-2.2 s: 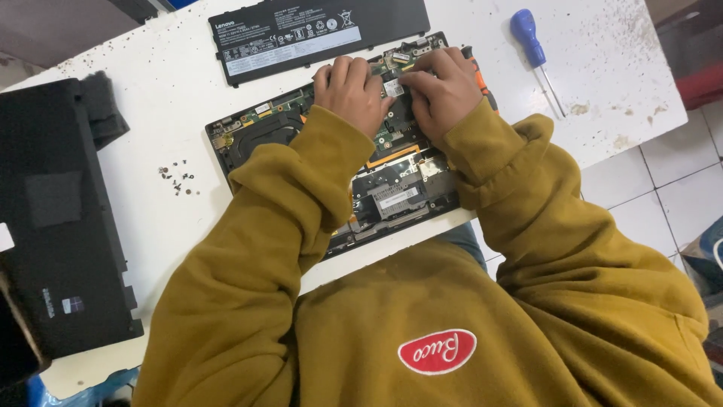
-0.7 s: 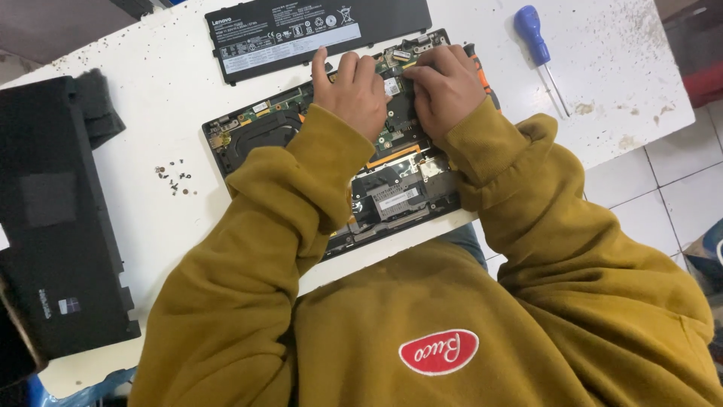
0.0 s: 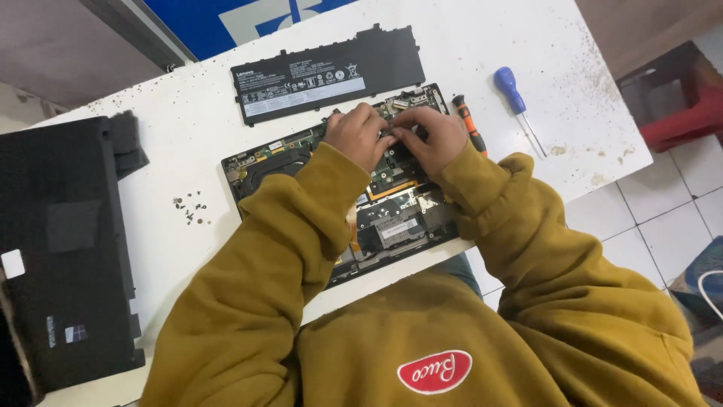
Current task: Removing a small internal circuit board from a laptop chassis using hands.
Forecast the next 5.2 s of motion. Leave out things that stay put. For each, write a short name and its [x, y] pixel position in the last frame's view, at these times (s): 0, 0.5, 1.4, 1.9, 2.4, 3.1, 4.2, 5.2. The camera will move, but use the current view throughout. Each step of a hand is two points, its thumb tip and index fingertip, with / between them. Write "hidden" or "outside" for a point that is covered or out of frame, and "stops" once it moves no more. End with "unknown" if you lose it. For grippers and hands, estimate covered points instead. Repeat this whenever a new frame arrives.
small wireless card with white label: [387, 131] [385, 130] [381, 128] [399, 74] [398, 65] [390, 72] stops
left hand: [392, 139]/[384, 129] [388, 146]/[381, 134] [368, 150]/[370, 135] [369, 101]/[368, 81] [355, 82]/[369, 87] [356, 82]/[369, 91] [369, 91]/[376, 87] [374, 90]/[379, 92]
right hand: [394, 130]/[391, 119] [382, 158]/[385, 148] [388, 121]/[384, 133] [412, 63]/[403, 76] [411, 53]/[400, 66] [404, 61]/[393, 74] stops

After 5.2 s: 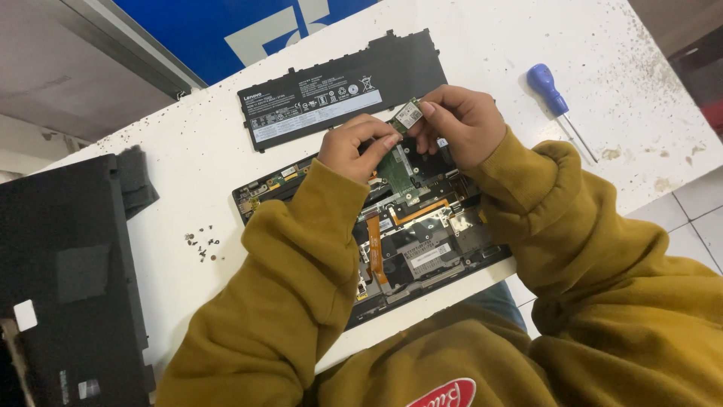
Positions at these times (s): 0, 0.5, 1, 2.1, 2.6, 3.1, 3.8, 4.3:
left hand: [393, 134]/[398, 135] [396, 144]/[401, 144] [402, 158]/[404, 152] [399, 167]/[403, 162] [389, 133]/[392, 136] stops
right hand: [423, 103]/[412, 115] [425, 101]/[415, 112] [427, 100]/[416, 112] [429, 98]/[417, 111] [422, 105]/[412, 117] [420, 112]/[410, 122] [411, 122]/[405, 127] [410, 124]/[405, 126]

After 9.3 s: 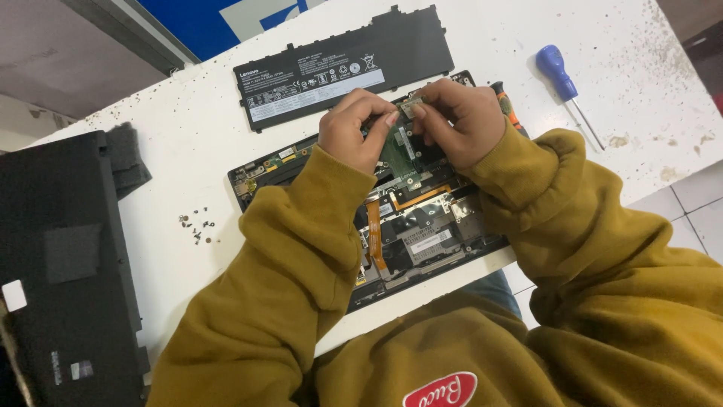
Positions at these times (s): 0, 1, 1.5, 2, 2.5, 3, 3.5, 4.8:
small wireless card with white label: [410, 107] [409, 112] [420, 100] [418, 103] [419, 103] [419, 100] stops
left hand: [392, 110]/[395, 114] [394, 112]/[397, 115] [371, 95]/[383, 92] [403, 106]/[407, 95] [398, 107]/[403, 103] stops
right hand: [417, 105]/[412, 107] [415, 109]/[410, 113] [424, 96]/[427, 106] [429, 103]/[430, 109] [427, 97]/[427, 103] [424, 93]/[426, 109] stops

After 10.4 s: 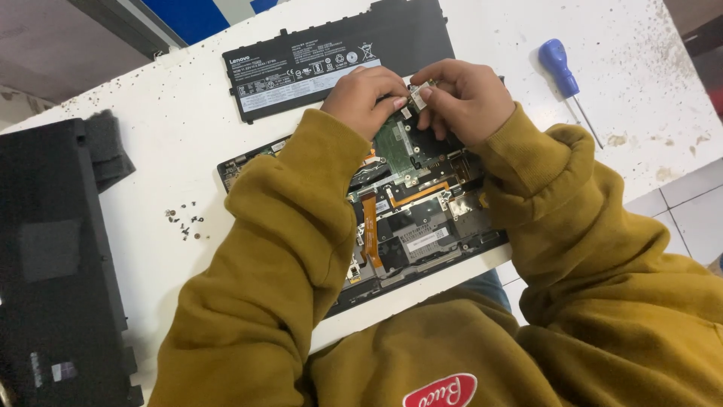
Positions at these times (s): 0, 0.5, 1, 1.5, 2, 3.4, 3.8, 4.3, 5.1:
left hand: [403, 97]/[408, 101] [402, 99]/[406, 105] [403, 98]/[408, 104] [402, 99]/[406, 107] [401, 99]/[405, 106] [407, 107]/[408, 85] [396, 98]/[410, 99] [401, 101]/[408, 104] [400, 109]/[403, 106]
right hand: [422, 90]/[411, 87] [419, 92]/[411, 93] [419, 94]/[411, 92] [418, 93]/[410, 94] [417, 95]/[409, 93] [425, 82]/[411, 80] [433, 89]/[422, 88] [429, 94]/[419, 94] [431, 99]/[418, 100]

